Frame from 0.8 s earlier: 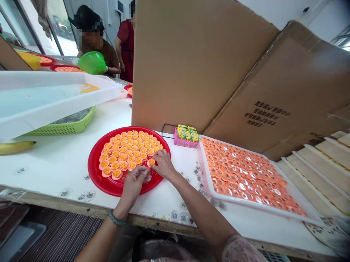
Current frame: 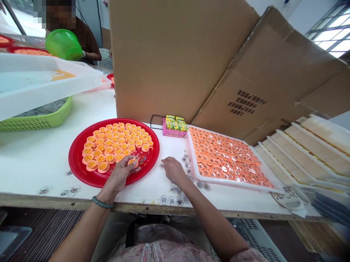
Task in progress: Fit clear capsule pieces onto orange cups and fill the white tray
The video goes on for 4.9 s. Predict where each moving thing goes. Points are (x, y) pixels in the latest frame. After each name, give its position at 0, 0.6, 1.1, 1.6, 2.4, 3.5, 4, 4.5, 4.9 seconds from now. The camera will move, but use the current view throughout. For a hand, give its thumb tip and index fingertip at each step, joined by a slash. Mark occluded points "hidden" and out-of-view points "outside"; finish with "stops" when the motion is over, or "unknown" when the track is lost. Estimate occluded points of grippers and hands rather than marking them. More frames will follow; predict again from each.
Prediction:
orange plastic cup: (132, 162) (134, 164) (136, 163) (135, 163) (135, 163) (140, 167) (217, 154) hidden hidden
clear capsule piece: (162, 165) (160, 171) (143, 164) (143, 162) (136, 162) (140, 166) (218, 154) hidden hidden
left hand: (140, 162)/(137, 158) (136, 158)/(136, 157) (135, 161)/(136, 157) (134, 161)/(136, 157) (136, 160)/(137, 158) (144, 167)/(138, 154) unknown
right hand: (164, 163)/(161, 163) (162, 170)/(161, 169) (143, 163)/(145, 165) (143, 163)/(145, 161) (138, 165)/(140, 163) (140, 166)/(140, 164) (221, 154)/(219, 154) (227, 157)/(226, 158) (154, 148)/(151, 145)

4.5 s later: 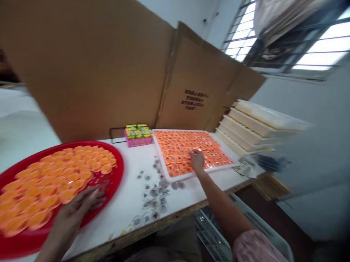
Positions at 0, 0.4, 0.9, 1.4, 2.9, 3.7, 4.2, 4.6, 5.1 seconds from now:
orange plastic cup: (106, 169) (106, 169) (108, 171) (98, 184) (95, 193) (93, 194) stops
clear capsule piece: hidden hidden hidden hidden (140, 176) (124, 170) (107, 186) (104, 188) (100, 189)
left hand: (99, 192)/(100, 188) (93, 190)/(95, 191) (90, 190)/(93, 190) (86, 189)/(90, 183) (91, 191)/(96, 184) (90, 191)/(94, 184) (89, 192)/(94, 186) (90, 192)/(95, 187) (92, 194)/(96, 187)
right hand: (190, 150)/(191, 151) (113, 167)/(110, 165) (111, 174)/(102, 169) (94, 188)/(99, 180) (147, 172)/(140, 174) (125, 170)/(121, 167) (106, 185)/(109, 180) (104, 188)/(107, 184) (99, 190)/(103, 186)

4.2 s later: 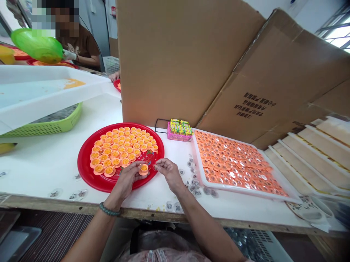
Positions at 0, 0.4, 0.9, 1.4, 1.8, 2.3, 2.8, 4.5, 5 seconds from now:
orange plastic cup: (143, 170) (144, 170) (145, 171) (144, 171) (144, 172) (143, 170) (144, 169) (252, 167) (237, 164)
clear capsule piece: (156, 167) (154, 168) (150, 167) (145, 168) (144, 171) (143, 169) (144, 168) (251, 167) (236, 163)
left hand: (143, 166)/(145, 163) (144, 167)/(145, 163) (146, 169)/(147, 164) (150, 175)/(150, 168) (147, 173)/(151, 168) (148, 170)/(149, 165) (148, 170)/(149, 166) unknown
right hand: (156, 166)/(157, 163) (155, 168)/(155, 165) (151, 168)/(153, 166) (149, 169)/(148, 168) (146, 168)/(145, 168) (143, 178)/(143, 165) (147, 173)/(144, 164) (251, 165)/(249, 168) (237, 161)/(236, 167)

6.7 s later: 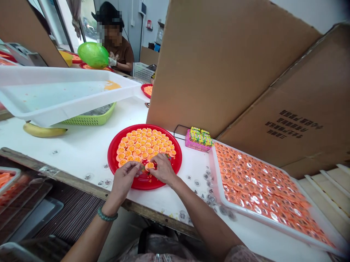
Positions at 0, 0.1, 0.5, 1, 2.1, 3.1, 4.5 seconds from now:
orange plastic cup: (150, 167) (153, 167) (157, 169) (156, 167) (157, 168) (159, 171) (161, 171)
clear capsule piece: hidden hidden hidden hidden (188, 180) (185, 179) (161, 169)
left hand: (141, 164)/(141, 164) (144, 161)/(144, 160) (159, 166)/(160, 166) (158, 164)/(158, 163) (161, 166)/(159, 164) (163, 167)/(159, 166) (166, 171)/(167, 166)
right hand: (150, 168)/(151, 163) (153, 170)/(153, 163) (161, 170)/(156, 167) (159, 175)/(157, 165) (188, 180)/(187, 182) (184, 178)/(184, 175) (163, 175)/(163, 160)

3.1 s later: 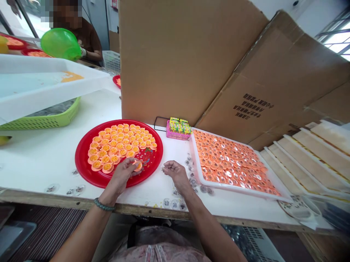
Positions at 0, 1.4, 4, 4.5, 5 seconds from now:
orange plastic cup: (137, 166) (139, 166) (236, 164) hidden hidden
clear capsule piece: (164, 169) (139, 164) (236, 164) hidden hidden
left hand: (141, 162)/(137, 162) (143, 165)/(145, 160) unknown
right hand: (163, 168)/(164, 165) (142, 170)/(140, 155) (236, 162)/(238, 167) (235, 156)/(233, 155) (144, 146)/(142, 142)

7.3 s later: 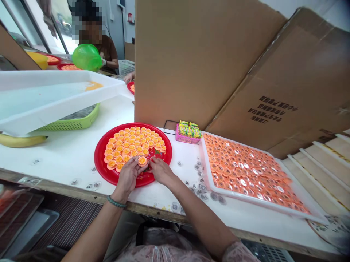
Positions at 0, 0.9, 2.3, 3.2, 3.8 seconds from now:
clear capsule piece: hidden hidden (178, 164) (175, 164) (157, 164)
left hand: (139, 159)/(141, 157) (141, 158)/(141, 159) (149, 162)/(146, 161) (150, 162)/(146, 161) (146, 159)/(146, 161)
right hand: (148, 170)/(148, 162) (153, 171)/(148, 172) (179, 168)/(178, 169) (175, 165)/(174, 161) (160, 165)/(159, 158)

